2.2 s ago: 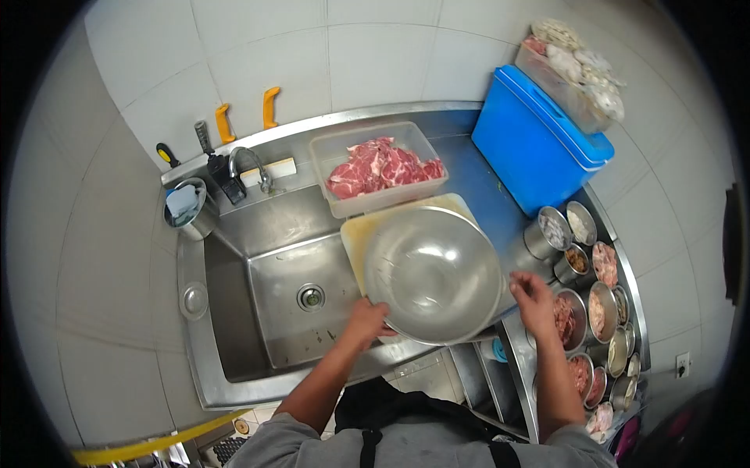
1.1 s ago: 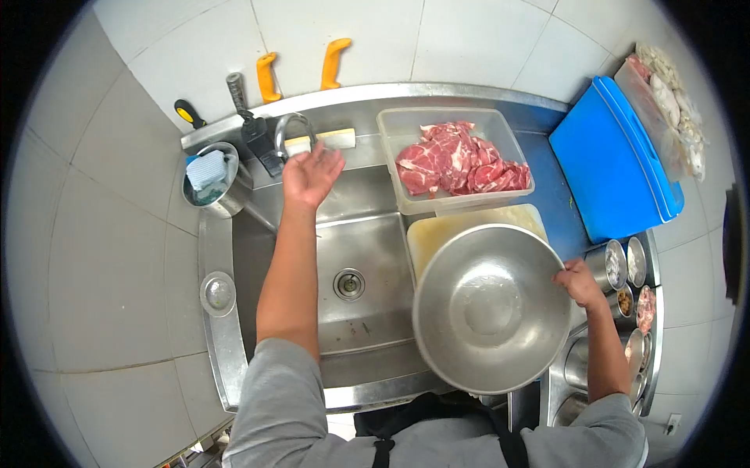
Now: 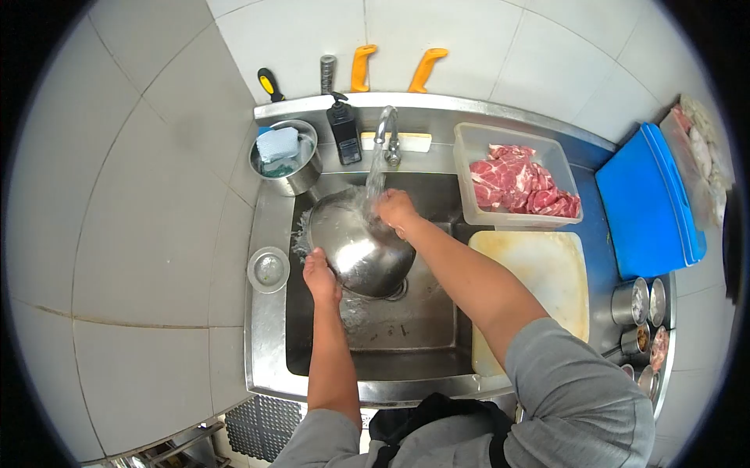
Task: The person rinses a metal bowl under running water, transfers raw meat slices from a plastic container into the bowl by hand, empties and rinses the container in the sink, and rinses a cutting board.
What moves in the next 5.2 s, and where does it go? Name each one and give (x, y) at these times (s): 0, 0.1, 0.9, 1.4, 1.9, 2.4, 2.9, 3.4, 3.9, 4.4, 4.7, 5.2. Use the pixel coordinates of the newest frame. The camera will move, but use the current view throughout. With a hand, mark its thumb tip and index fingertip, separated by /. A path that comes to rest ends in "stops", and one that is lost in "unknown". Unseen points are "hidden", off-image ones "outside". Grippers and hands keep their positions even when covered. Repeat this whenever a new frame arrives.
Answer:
large steel mixing bowl: (361, 243) (377, 255) (478, 260) (557, 313) (555, 317) (587, 321) (605, 318) stops
clear plastic tub of sliced meat: (516, 175) (516, 175) (516, 175) (516, 175) (523, 185) (499, 253) (502, 294) (510, 294) (509, 299) stops
raw meat slice: hidden hidden hidden hidden hidden hidden (551, 258) (550, 258) (597, 293) (583, 318) (583, 318) hidden
raw meat slice: hidden hidden hidden hidden hidden hidden (493, 326) (497, 327) (503, 338) (500, 343) (495, 335) (608, 339)
left hand: (320, 247)/(329, 244) (363, 243)/(363, 245) (405, 225)/(411, 220) (448, 182)/(434, 176) (497, 177)/(485, 167) (482, 323)/(467, 308) (478, 401)/(466, 401) (449, 316)/(443, 296) (448, 332)/(444, 315) (473, 351)/(469, 331) (485, 348)/(482, 329) (484, 353)/(484, 350)
right hand: (371, 203)/(372, 202) (381, 209)/(388, 212) (543, 300)/(544, 300) (598, 338)/(597, 339) (584, 232)/(586, 230) (619, 299)/(619, 285) (539, 282)/(555, 259) (545, 273)/(553, 257) (594, 309)/(605, 291) (487, 318)/(498, 290) (484, 346)/(489, 317) (573, 308)/(583, 270)

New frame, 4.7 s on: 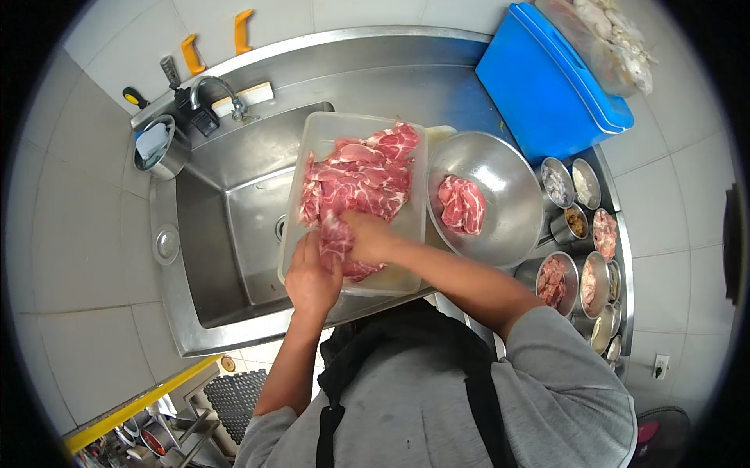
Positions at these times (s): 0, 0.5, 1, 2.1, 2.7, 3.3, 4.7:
clear plastic tub of sliced meat: (356, 202) (353, 202) (354, 202) (356, 203) (356, 202) (357, 201) (273, 228)
raw meat slice: (336, 239) (460, 208) (460, 208) hidden hidden hidden hidden
raw meat slice: hidden hidden (365, 168) (469, 187) (469, 187) hidden hidden
raw meat slice: hidden hidden hidden (341, 159) (351, 153) (464, 201) (464, 201)
left hand: (333, 255)/(320, 235) (336, 261)/(334, 257) (334, 261)/(333, 257) (337, 262)/(335, 257) (342, 262)/(340, 256) (336, 254)/(333, 243) (210, 259)/(217, 244)
right hand: (347, 256)/(346, 225) (432, 192)/(437, 151) (378, 177)/(371, 149) (352, 177)/(336, 149) (361, 169)/(346, 146) (456, 161)/(458, 140) (232, 170)/(234, 160)

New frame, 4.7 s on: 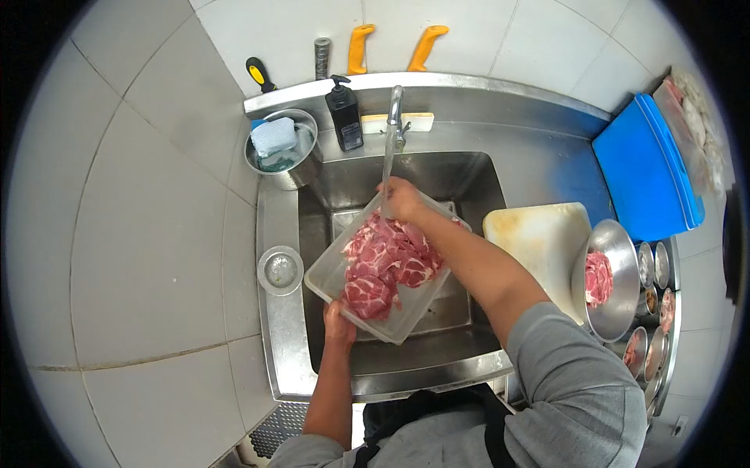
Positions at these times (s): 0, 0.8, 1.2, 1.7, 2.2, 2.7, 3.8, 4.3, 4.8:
large steel mixing bowl: (608, 281) (604, 281) (554, 266) (424, 241) (412, 252) (381, 235) (578, 243) (586, 256) (586, 256)
raw meat slice: (598, 278) (592, 278) (552, 268) (395, 256) hidden hidden hidden hidden hidden
left hand: (341, 297)/(346, 280) (366, 280)/(371, 278) (538, 297)/(528, 260) (442, 284)/(409, 270) (413, 264)/(406, 279) (361, 287)/(326, 261) (379, 194)/(380, 190) (383, 211)/(385, 206) (356, 194)/(365, 191)
right hand: (380, 200)/(383, 189) (629, 286)/(642, 281) (607, 277)/(604, 276) (442, 214)/(446, 213) (438, 203)/(445, 208) (420, 272)/(418, 266) (612, 282)/(612, 278) (551, 252)/(558, 232) (366, 191)/(362, 188)

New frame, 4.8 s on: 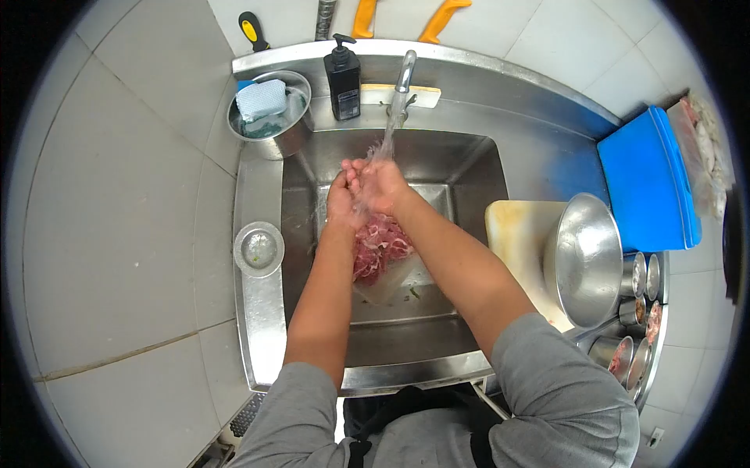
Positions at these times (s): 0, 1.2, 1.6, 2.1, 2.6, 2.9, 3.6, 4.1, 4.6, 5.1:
large steel mixing bowl: (585, 260) (585, 260) (585, 260) (585, 260) (585, 260) (585, 260) (585, 260) (585, 260) (576, 282) (577, 286)
clear plastic tub of sliced meat: (380, 252) (375, 236) (374, 234) (372, 248) (380, 256) (380, 264) (468, 227) (565, 178) (564, 157) (566, 161)
left hand: (349, 168)/(359, 166) (336, 262)/(330, 260) (328, 261)/(323, 259) (338, 279)/(328, 276) (346, 288)/(340, 285) (345, 295)/(339, 294) (394, 284)/(386, 274) (493, 182)/(490, 180) (508, 127)/(490, 125) (515, 149)/(506, 145)
right hand: (361, 166)/(357, 162) (380, 193)/(373, 190) (411, 138)/(409, 112) (418, 226)/(427, 212) (417, 220)/(421, 213) (417, 230)/(431, 228) (499, 159)/(494, 158) (608, 225)/(608, 207) (617, 274)/(613, 267) (554, 176)/(545, 156)

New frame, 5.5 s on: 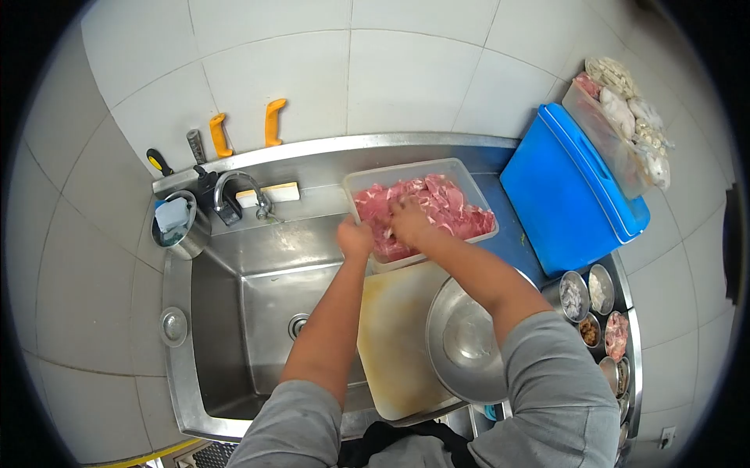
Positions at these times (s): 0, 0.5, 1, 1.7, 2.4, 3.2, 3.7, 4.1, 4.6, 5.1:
large steel mixing bowl: (480, 333) (480, 333) (480, 333) (482, 332) (406, 307) (434, 306) (445, 305) (444, 317) (448, 322) (449, 323)
marbled raw meat slice: hidden (407, 203) (484, 250) (479, 339) (430, 307) (456, 334) (469, 347) (462, 337) (438, 304) (454, 335)
left hand: (364, 222)/(362, 219) (367, 221)/(360, 220) (385, 214)/(386, 193) (379, 208)/(384, 194) (414, 320)/(401, 304) unknown
right hand: (394, 231)/(380, 218) (404, 202)/(400, 199) (494, 251)/(492, 242) (470, 278)/(468, 266) (486, 325)/(484, 325) unknown

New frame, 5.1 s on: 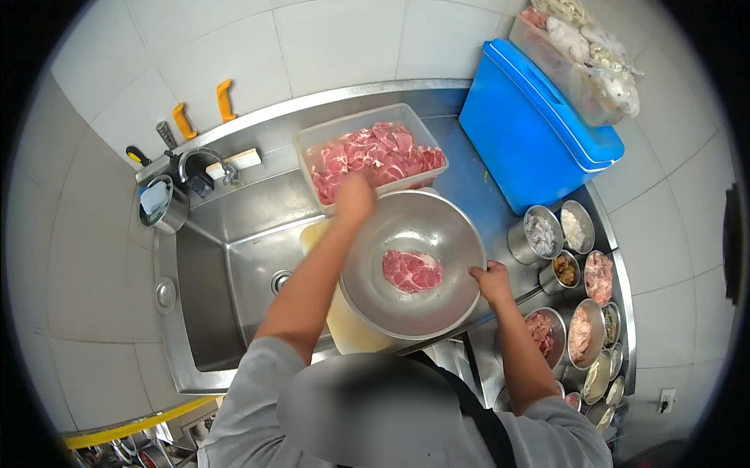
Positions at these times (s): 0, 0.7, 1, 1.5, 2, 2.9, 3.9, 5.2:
raw meat slice: hidden (321, 150) (317, 165) (283, 240) (392, 232) (395, 253) hidden hidden
small raw meat slice: hidden hidden hidden (265, 234) (254, 290) (386, 249) (400, 245) hidden
raw meat slice: hidden hidden hidden hidden hidden (319, 158) (377, 183) (403, 262)
raw meat slice: hidden hidden hidden hidden hidden hidden (344, 179) (310, 152)
left hand: (361, 187)/(361, 178) (318, 143)/(322, 143) (305, 161)/(317, 154) (274, 228)/(270, 214) (265, 280)/(270, 281) (380, 263)/(381, 247) (352, 181)/(340, 167) (314, 142)/(344, 145)
right hand: (475, 271)/(475, 273) (476, 271)/(481, 266) (382, 216)/(387, 202) (281, 221)/(281, 215) (400, 222)/(397, 215) (330, 163)/(320, 158) (380, 167)/(392, 171) (331, 153)/(335, 148)

